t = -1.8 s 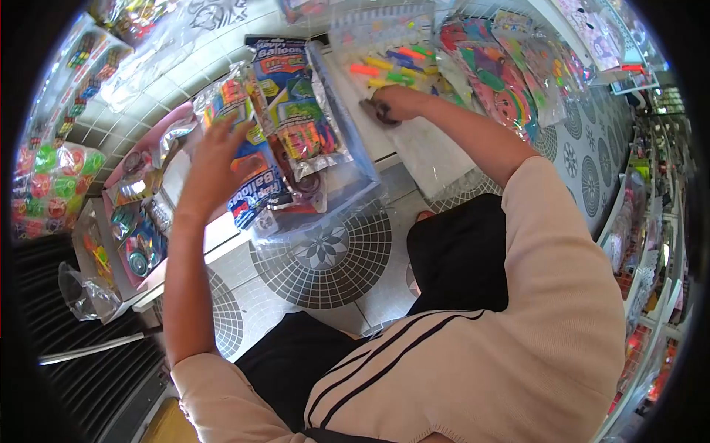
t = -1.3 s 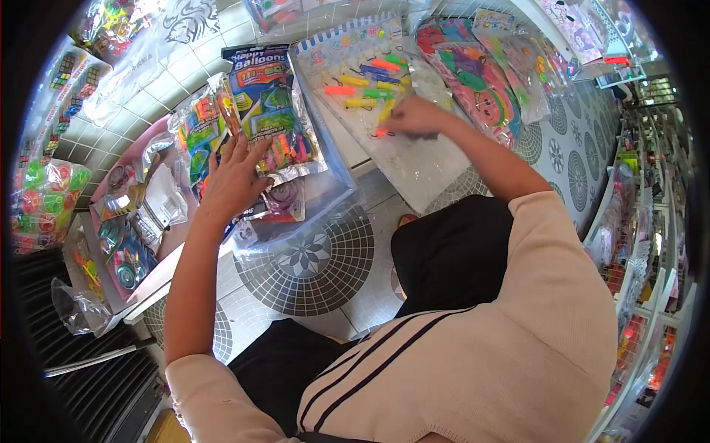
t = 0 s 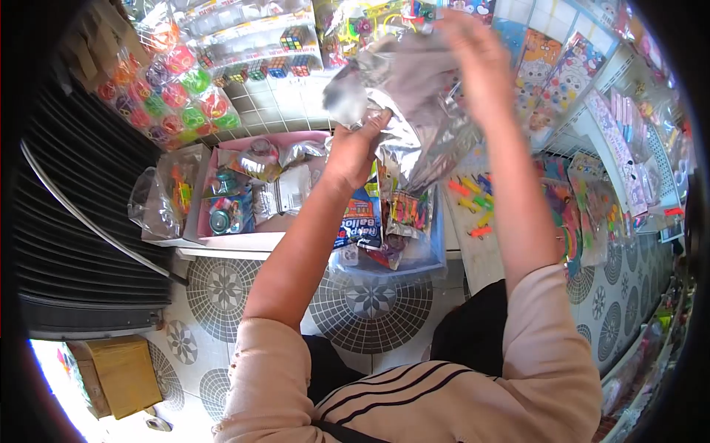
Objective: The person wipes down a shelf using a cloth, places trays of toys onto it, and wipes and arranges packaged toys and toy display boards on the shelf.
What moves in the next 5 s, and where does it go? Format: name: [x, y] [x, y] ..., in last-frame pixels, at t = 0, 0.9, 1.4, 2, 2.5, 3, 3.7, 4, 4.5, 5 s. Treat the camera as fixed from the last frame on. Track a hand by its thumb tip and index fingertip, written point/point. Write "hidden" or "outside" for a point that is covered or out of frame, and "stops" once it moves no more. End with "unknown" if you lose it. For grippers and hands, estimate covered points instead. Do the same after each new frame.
gray cleaning cloth: [453, 55] [424, 78] [421, 115] [396, 100] [433, 67] [440, 69] [367, 116] [342, 149] [387, 130] [407, 120]
silver zip pouch of white toys: [402, 105] [345, 113] [323, 90] [328, 153] [349, 119] [335, 111] [342, 117] [334, 110] [311, 133] [290, 187]
left hand: [386, 116]/[377, 100] [299, 90]/[328, 87] [277, 93]/[324, 86] [318, 125]/[330, 112] [316, 103]/[328, 94] [294, 89]/[315, 82] [306, 96]/[333, 90] [302, 97]/[335, 93] [279, 109]/[298, 108] [267, 162]/[258, 157]
right hand: [445, 30]/[441, 14] [419, 72]/[420, 57] [406, 108]/[396, 99] [406, 119]/[397, 117] [436, 63]/[443, 31] [444, 60]/[452, 28] [384, 135]/[359, 104] [357, 159]/[334, 143] [398, 130]/[383, 120] [417, 117]/[397, 102]

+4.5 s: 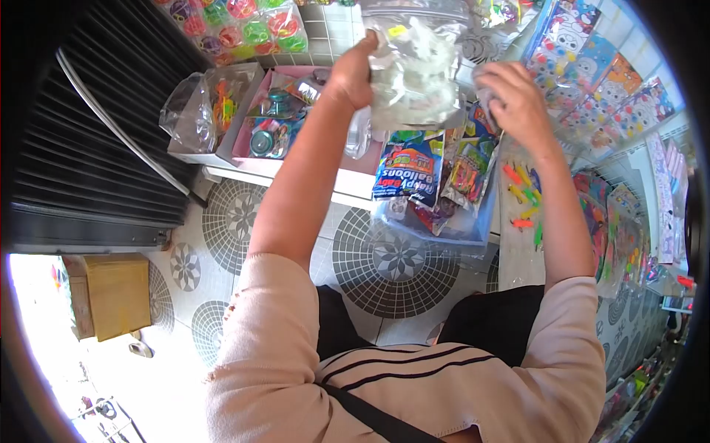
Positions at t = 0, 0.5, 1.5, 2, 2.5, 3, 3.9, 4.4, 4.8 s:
gray cleaning cloth: [486, 91] [507, 88] [575, 261] [581, 229] [552, 218] [564, 223] [563, 163] [565, 219] [562, 211]
silver zip pouch of white toys: [415, 64] [348, 123] [345, 116] stops
display board of colorful flashlight keychains: [524, 208] [524, 208] [524, 208] [533, 213] [533, 209] [557, 208] [443, 176] [417, 183] [414, 184]
left hand: [372, 35]/[389, 42] [327, 93]/[317, 87] [470, 138]/[472, 129] [512, 266]/[494, 256] [522, 258]/[512, 231] [542, 250]/[535, 230] [425, 100]/[426, 95] [389, 120]/[382, 118] [390, 120]/[382, 120]
right hand: [496, 95]/[485, 79] [517, 89]/[504, 67] [576, 249]/[577, 255] [580, 216]/[576, 213] [540, 192]/[551, 195] [556, 200]/[557, 196] [574, 133]/[568, 132] [573, 208]/[574, 202] [589, 199]/[593, 189]

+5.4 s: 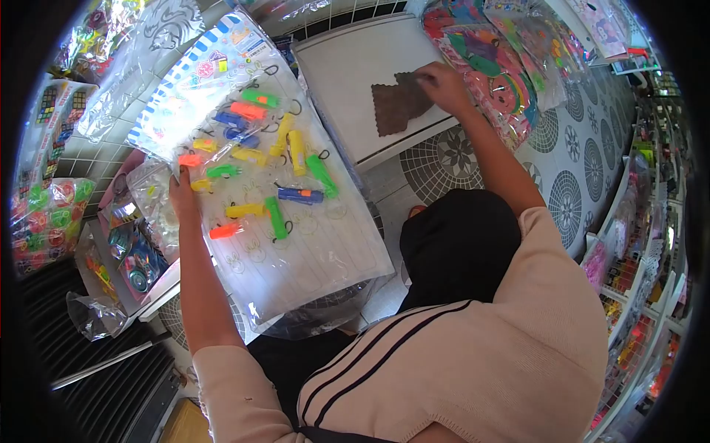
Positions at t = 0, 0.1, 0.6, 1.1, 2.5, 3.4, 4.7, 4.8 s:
gray cleaning cloth: [402, 102] [399, 103] [405, 42] [380, 65] [337, 83] [407, 45] [430, 83] [441, 97]
display board of colorful flashlight keychains: [264, 177] [263, 177] [267, 177] [266, 176] [266, 189] [260, 192] [256, 191] [255, 185]
right hand: [420, 84]/[417, 70] [401, 90]/[397, 76] [416, 31]/[413, 23] [425, 85]/[406, 76] [328, 99]/[318, 72] [391, 34]/[407, 19] [418, 72]/[440, 56] [431, 86]/[453, 72]

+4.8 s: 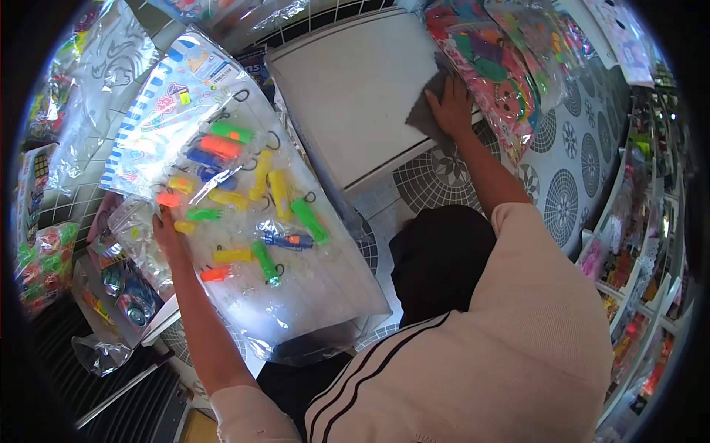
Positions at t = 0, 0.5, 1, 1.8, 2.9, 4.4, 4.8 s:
gray cleaning cloth: [437, 105] [347, 143] [420, 112] [406, 97] [426, 127] [417, 94] [427, 119]
right hand: [427, 94]/[451, 76] [342, 187]/[332, 154] [396, 119]/[414, 90] [382, 95]/[402, 66] [408, 155]/[424, 120] [386, 105]/[406, 70] [413, 160]/[422, 114]

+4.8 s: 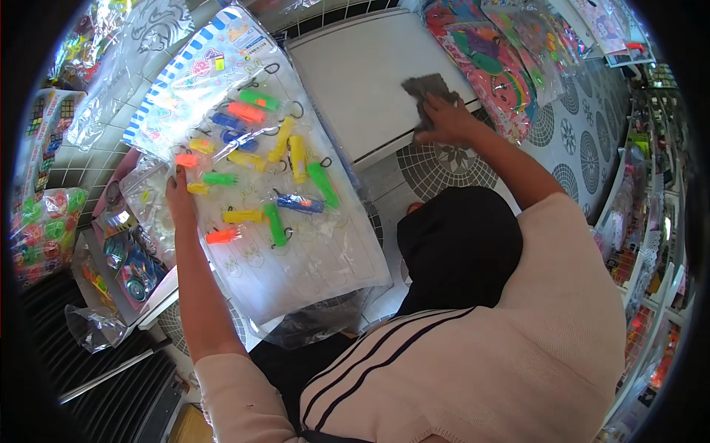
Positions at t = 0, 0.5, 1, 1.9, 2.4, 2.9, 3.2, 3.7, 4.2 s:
gray cleaning cloth: [430, 103] [413, 118] [411, 79] [395, 117] [422, 67] [433, 111] [455, 97] [454, 89] [459, 89]
right hand: [418, 139]/[426, 100] [411, 175]/[411, 127] [386, 96]/[405, 66] [387, 177]/[390, 123] [393, 90]/[421, 61] [410, 142]/[434, 110] [425, 126]/[450, 96] [421, 107]/[453, 87] [436, 104]/[461, 90]

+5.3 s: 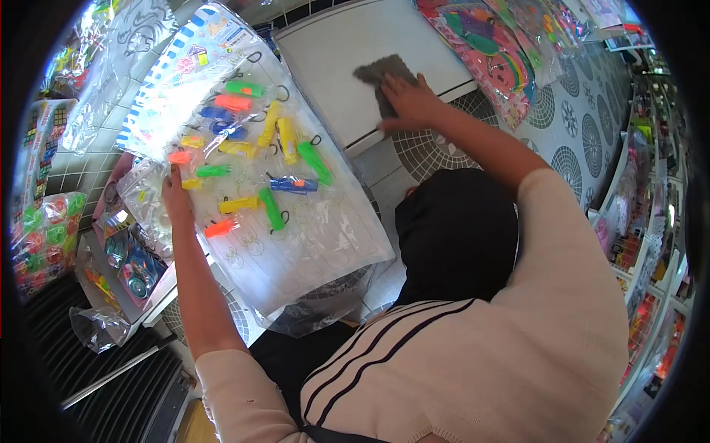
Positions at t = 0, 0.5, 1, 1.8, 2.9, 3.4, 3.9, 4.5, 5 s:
gray cleaning cloth: [388, 84] [406, 104] [344, 50] [368, 32] [373, 39] [363, 43] [343, 32] [345, 33] [402, 97]
left hand: [175, 164]/[177, 174] [154, 165]/[147, 170] [252, 187]/[221, 139] [306, 261]/[293, 227] [319, 256]/[312, 218] [319, 267]/[311, 225] [323, 267]/[314, 226] [324, 278]/[317, 232] [323, 280]/[318, 235]
right hand: [383, 128]/[388, 85] [403, 156]/[404, 107] [309, 65]/[329, 32] [336, 40]/[358, 16] [359, 69]/[371, 37] [349, 87]/[356, 46] [305, 43]/[329, 14] [308, 44]/[330, 14] [393, 146]/[402, 102]

